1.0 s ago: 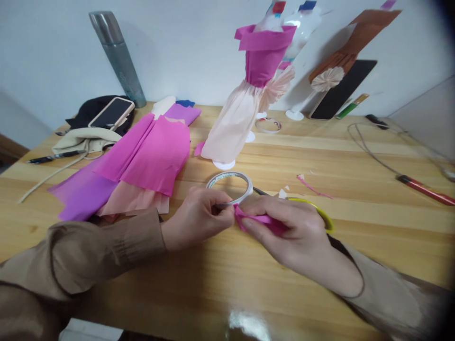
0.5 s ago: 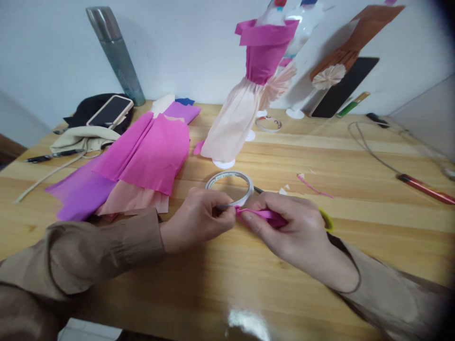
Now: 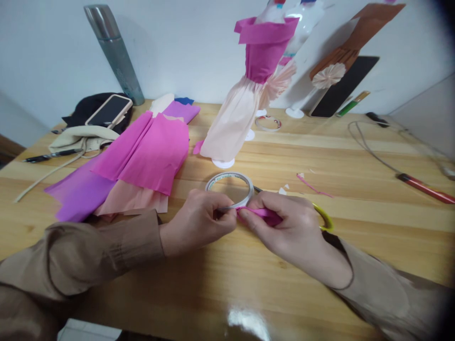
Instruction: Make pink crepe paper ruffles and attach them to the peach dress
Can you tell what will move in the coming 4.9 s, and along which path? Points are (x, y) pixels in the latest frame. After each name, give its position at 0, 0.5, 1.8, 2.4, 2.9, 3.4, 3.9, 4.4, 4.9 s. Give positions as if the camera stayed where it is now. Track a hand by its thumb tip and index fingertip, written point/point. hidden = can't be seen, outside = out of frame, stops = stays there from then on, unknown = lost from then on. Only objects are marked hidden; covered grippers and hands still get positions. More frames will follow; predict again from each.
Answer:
left hand: (229, 211)/(217, 224) (227, 206)/(213, 216) (227, 205)/(216, 219) (226, 207)/(212, 217) (228, 211)/(216, 221) (232, 211)/(219, 223) (233, 212)/(223, 226) (232, 212)/(221, 227) (230, 210)/(235, 225)
right hand: (243, 206)/(259, 225) (244, 208)/(257, 221) (244, 208)/(251, 218) (245, 220)/(257, 223) (246, 213)/(249, 222) (244, 210)/(253, 220) (246, 206)/(260, 217) (244, 206)/(260, 216) (240, 205)/(264, 211)

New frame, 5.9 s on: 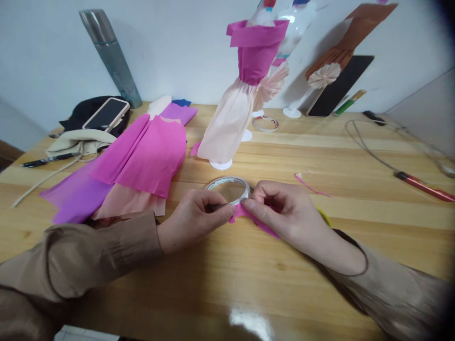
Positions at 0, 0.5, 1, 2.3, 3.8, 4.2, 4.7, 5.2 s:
left hand: (238, 207)/(231, 222) (238, 207)/(233, 223) (240, 211)/(234, 221) (240, 214)/(225, 230) (241, 212)/(236, 225) stops
right hand: (242, 199)/(268, 215) (244, 204)/(259, 217) (244, 208)/(253, 221) (238, 206)/(265, 215) (243, 209)/(256, 221) (242, 211)/(245, 222) stops

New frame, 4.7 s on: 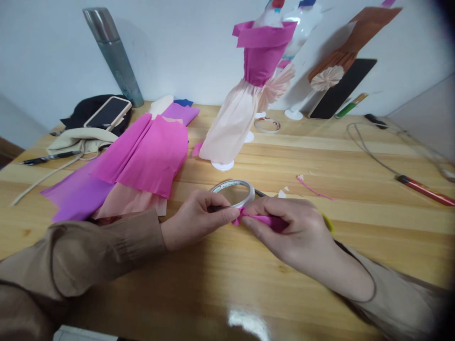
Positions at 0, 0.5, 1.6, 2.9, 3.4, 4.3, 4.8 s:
pink crepe paper strip: (260, 220) (260, 218) (259, 213) (258, 211) (258, 215) (257, 211) (255, 210)
right hand: (244, 214)/(246, 224) (246, 212)/(250, 225) (245, 208)/(260, 221) (251, 207)/(261, 219) (250, 213)/(254, 223) (248, 207)/(256, 217) (244, 205)/(267, 215)

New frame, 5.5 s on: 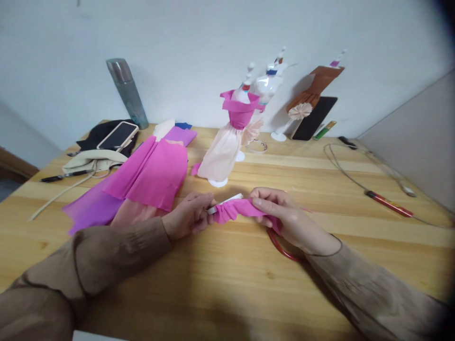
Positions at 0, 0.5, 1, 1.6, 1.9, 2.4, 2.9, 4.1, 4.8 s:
white double-sided tape roll: (226, 202) (217, 207) (228, 198) (229, 200) (229, 200) (218, 204) (223, 198) (224, 189) (225, 188)
pink crepe paper strip: (243, 208) (243, 195) (240, 205) (239, 207) (241, 210) (237, 221) (244, 225) (251, 216) (248, 213)
left hand: (218, 194)/(214, 214) (220, 199)/(216, 217) (229, 205)/(218, 223) (229, 208)/(219, 226) (231, 208)/(221, 225) (224, 219)/(217, 230) (225, 218)/(221, 222) (233, 207)/(221, 218) (233, 210)/(218, 220)
right hand: (249, 198)/(256, 211) (261, 198)/(265, 207) (235, 218)/(238, 224) (227, 219)/(226, 222) (223, 225)/(222, 227) (251, 200)/(255, 208) (244, 205)/(240, 187) (243, 215)/(247, 228) (237, 208)/(249, 223)

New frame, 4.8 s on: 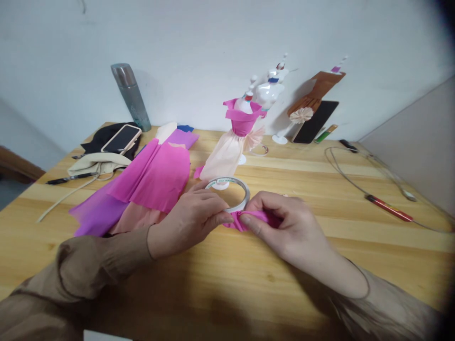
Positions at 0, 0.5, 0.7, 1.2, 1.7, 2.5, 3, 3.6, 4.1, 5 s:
pink crepe paper strip: (250, 219) (250, 218) (250, 218) (245, 215) (243, 219) (244, 220) (246, 222) (243, 220) (239, 221) (240, 210)
left hand: (236, 216)/(221, 224) (235, 217)/(219, 223) (234, 216)/(220, 221) (233, 212)/(232, 226) (230, 214)/(221, 227) (233, 218)/(227, 229) (233, 218)/(228, 230) (234, 218)/(227, 230) (235, 221)/(228, 232) (232, 205)/(220, 221)
right hand: (240, 213)/(251, 228) (240, 212)/(256, 228) (240, 212)/(257, 227) (239, 207)/(251, 222) (242, 210)/(246, 220) (242, 214)/(246, 225) (240, 217)/(242, 229) (240, 212)/(250, 220) (235, 212)/(249, 217) (233, 232)/(228, 230)

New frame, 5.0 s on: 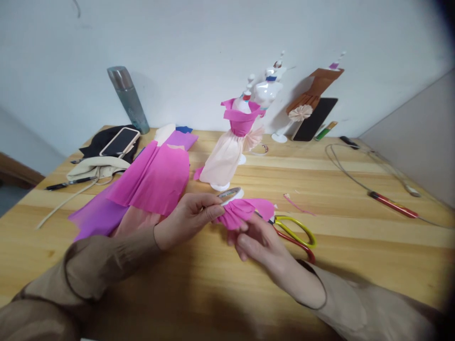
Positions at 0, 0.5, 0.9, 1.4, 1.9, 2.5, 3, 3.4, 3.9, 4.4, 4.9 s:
white double-sided tape roll: (228, 196) (228, 197) (228, 198) (228, 201) (229, 200) (233, 219) (232, 214) (231, 212) (228, 202) stops
pink crepe paper strip: (242, 212) (242, 212) (243, 211) (245, 218) (242, 222) (237, 239) (237, 235) (236, 228) (245, 221) (248, 227) (248, 226)
left hand: (233, 207)/(221, 223) (232, 211)/(220, 224) (233, 212)/(223, 223) (234, 220)/(230, 229) (231, 219)/(224, 223) (237, 231)/(226, 238) (239, 227)/(230, 235) (238, 224)/(231, 238) (232, 218)/(225, 229) (234, 218)/(226, 227) (230, 218)/(222, 229)
right hand: (235, 234)/(230, 233) (251, 215)/(239, 222) (228, 230)/(235, 240) (256, 204)/(243, 174) (250, 210)/(258, 216) (247, 233)/(235, 231) (247, 227)/(239, 230) (244, 219)/(236, 218) (246, 214)/(248, 216) (244, 222)/(248, 233) (236, 223)/(241, 234)

